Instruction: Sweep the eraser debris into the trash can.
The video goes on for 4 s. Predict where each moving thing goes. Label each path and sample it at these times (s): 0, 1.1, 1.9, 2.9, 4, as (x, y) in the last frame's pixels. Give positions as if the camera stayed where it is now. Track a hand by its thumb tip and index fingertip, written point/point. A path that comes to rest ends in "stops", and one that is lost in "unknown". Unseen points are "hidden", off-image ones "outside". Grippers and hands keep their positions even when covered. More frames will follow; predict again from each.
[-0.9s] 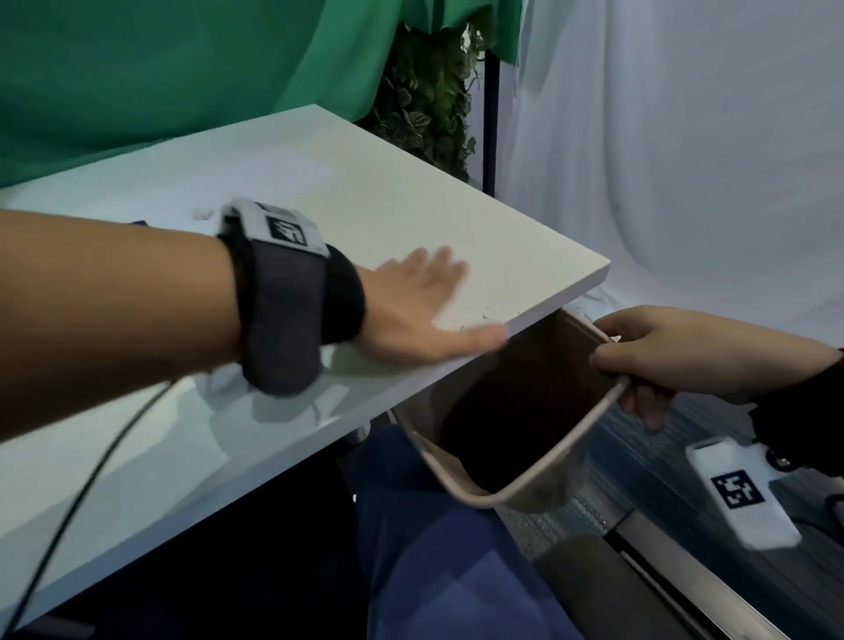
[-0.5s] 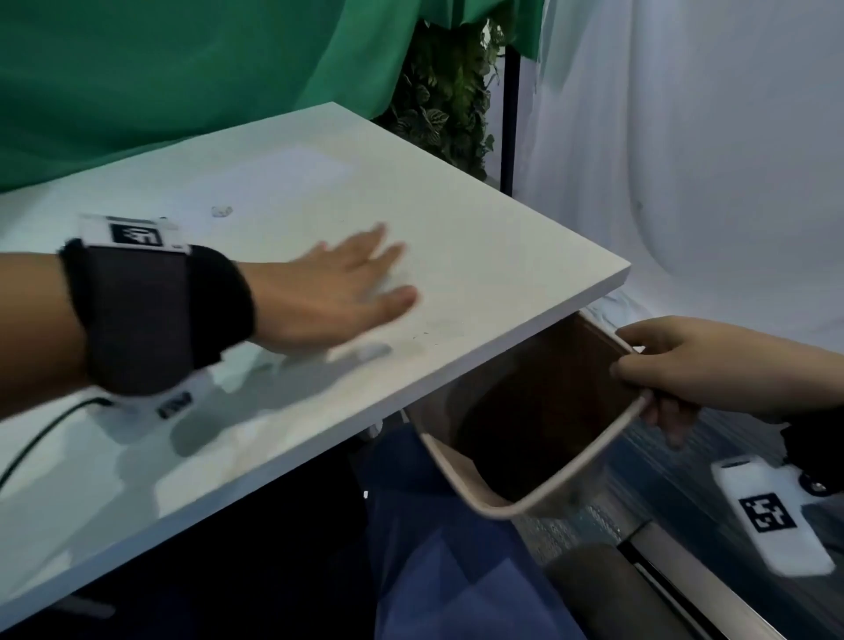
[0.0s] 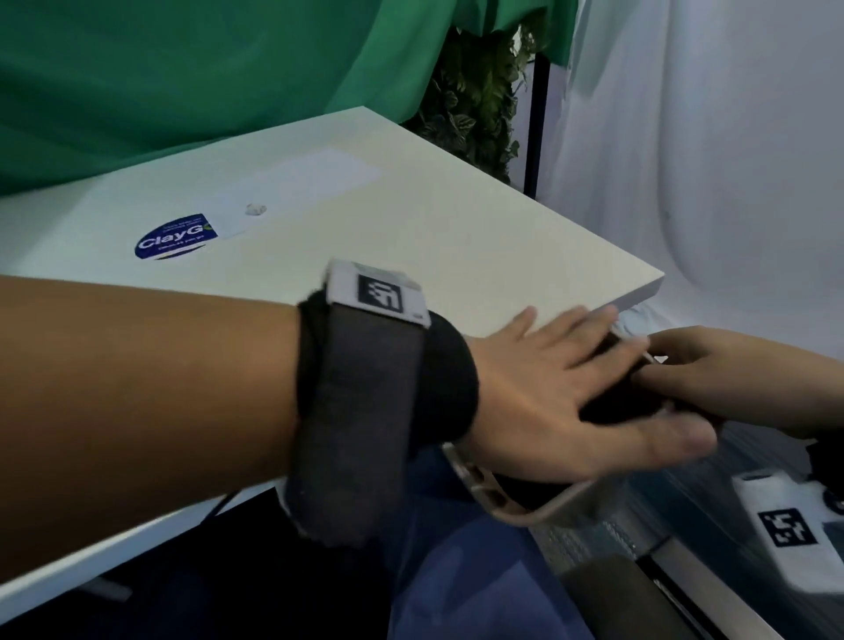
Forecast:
beige trash can: (547, 442) (570, 424) (570, 450) (483, 430) (483, 430)
white sheet of paper: (287, 191) (287, 191) (287, 191) (287, 191) (224, 331)
left hand: (682, 434)/(633, 325) (502, 313)/(478, 247) (485, 321)/(491, 241) (148, 242)/(135, 254) (195, 374)/(199, 308)
right hand: (636, 375)/(626, 386) (646, 390)/(649, 405) (610, 450)/(632, 468) (314, 203)/(332, 208) (214, 330)/(248, 312)

